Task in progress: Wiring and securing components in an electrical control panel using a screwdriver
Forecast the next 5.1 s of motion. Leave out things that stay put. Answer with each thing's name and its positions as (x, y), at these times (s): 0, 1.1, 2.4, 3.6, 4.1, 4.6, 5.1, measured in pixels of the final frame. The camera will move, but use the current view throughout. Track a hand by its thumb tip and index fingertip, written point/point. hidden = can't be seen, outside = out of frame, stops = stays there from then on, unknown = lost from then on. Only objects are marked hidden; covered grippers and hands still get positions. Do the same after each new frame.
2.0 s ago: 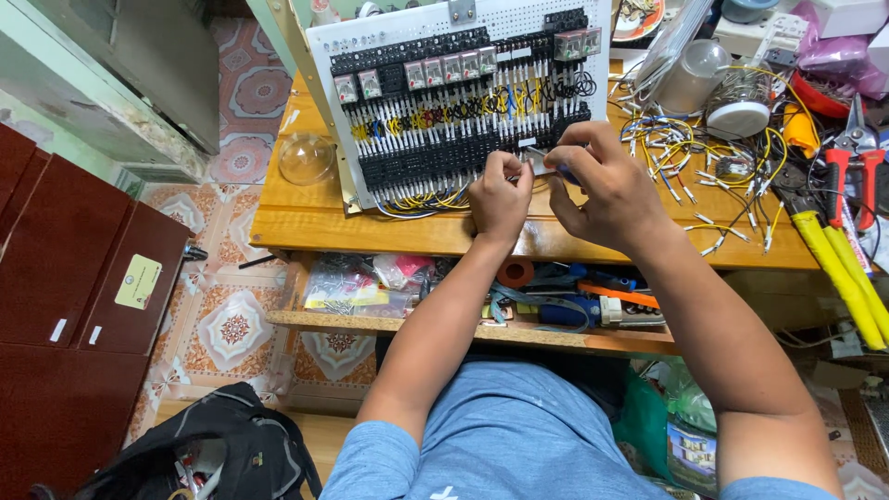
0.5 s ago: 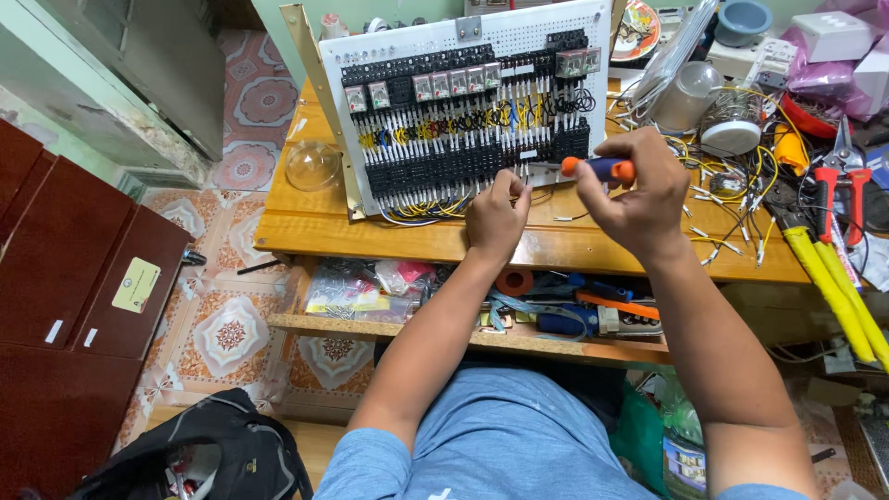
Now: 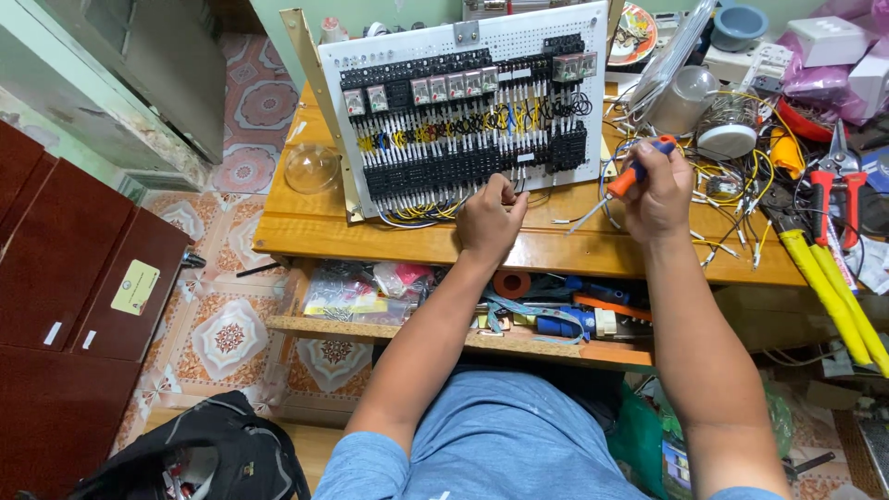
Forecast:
orange and blue screwdriver: (624, 182) (674, 192) (677, 190) (558, 195) (559, 221) (564, 220) (567, 218)
short blue wire with white ferrules: hidden hidden hidden (519, 183) (517, 191) (532, 200) (534, 197)
left hand: (525, 197)/(509, 200) (527, 185)/(510, 201) (501, 173)/(490, 168) (507, 166)/(517, 163) (503, 165)/(513, 163) (529, 182)/(534, 177) (529, 185)/(527, 172)
right hand: (645, 140)/(641, 150) (655, 203)/(654, 189) (669, 208)/(674, 191) (530, 199)/(523, 185) (522, 211)/(524, 210) (540, 190)/(543, 190) (543, 187)/(548, 184)

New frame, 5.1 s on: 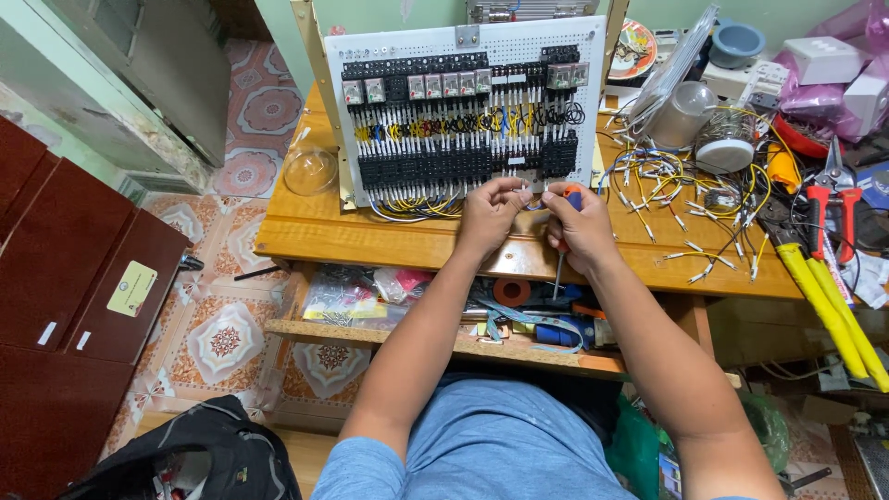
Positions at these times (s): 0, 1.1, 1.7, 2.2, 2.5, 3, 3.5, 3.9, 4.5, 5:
left hand: (530, 193)/(528, 181) (539, 202)/(542, 198) stops

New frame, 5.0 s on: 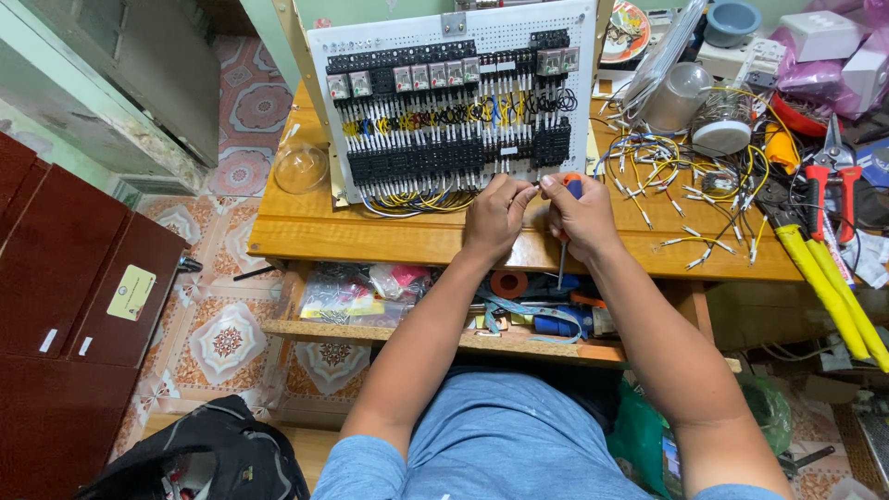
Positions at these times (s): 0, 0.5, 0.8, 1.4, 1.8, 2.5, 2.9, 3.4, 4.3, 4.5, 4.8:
short blue wire with white ferrules: (536, 187) (538, 188) (538, 187) (536, 191) (536, 191) (535, 193) (534, 193) (536, 193) (491, 187) stops
left hand: (534, 188)/(533, 192) (535, 192)/(533, 186) (534, 189)/(533, 189) (534, 191)/(533, 189) (533, 191)/(531, 191) (535, 194)/(533, 193) (534, 195)/(532, 194) (533, 196)/(524, 197) (489, 185)/(486, 191) stops

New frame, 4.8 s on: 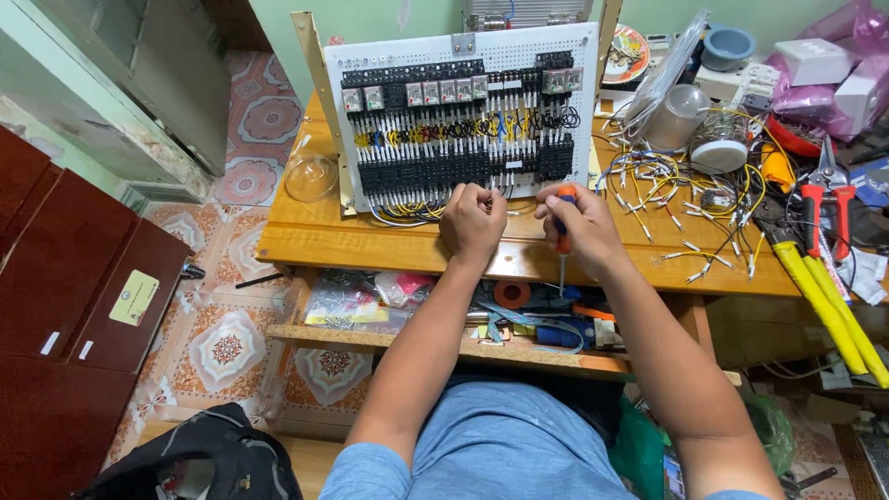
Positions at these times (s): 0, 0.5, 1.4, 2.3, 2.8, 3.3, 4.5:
orange and blue screwdriver: (563, 231) (565, 201) (515, 192) (510, 198) (506, 187) stops
right hand: (550, 198)/(539, 193) (539, 197)/(546, 185) (501, 199)/(510, 193) (500, 206)/(504, 204) (505, 192)/(503, 191) stops

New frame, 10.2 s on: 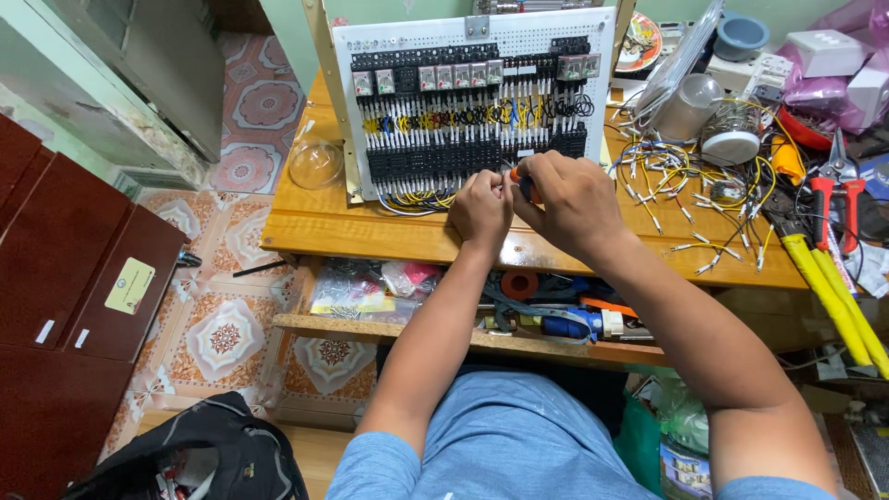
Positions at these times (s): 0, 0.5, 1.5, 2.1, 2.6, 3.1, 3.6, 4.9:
orange and blue screwdriver: (522, 179) (618, 162) (608, 176) (609, 177) (608, 176) (587, 170) (575, 178) (568, 181)
short blue wire with white ferrules: (503, 182) (512, 191) (525, 178) stops
left hand: (507, 175)/(502, 187) (517, 206)/(514, 192) (531, 179)/(525, 186) (534, 178)/(524, 185) (532, 177)/(523, 189) stops
right hand: (520, 182)/(522, 172) (631, 128)/(630, 140) (620, 142)/(618, 153) (620, 144)/(618, 155) (619, 147)/(619, 156) (588, 169)/(599, 159) (562, 180)/(575, 170) (560, 182)/(572, 172)

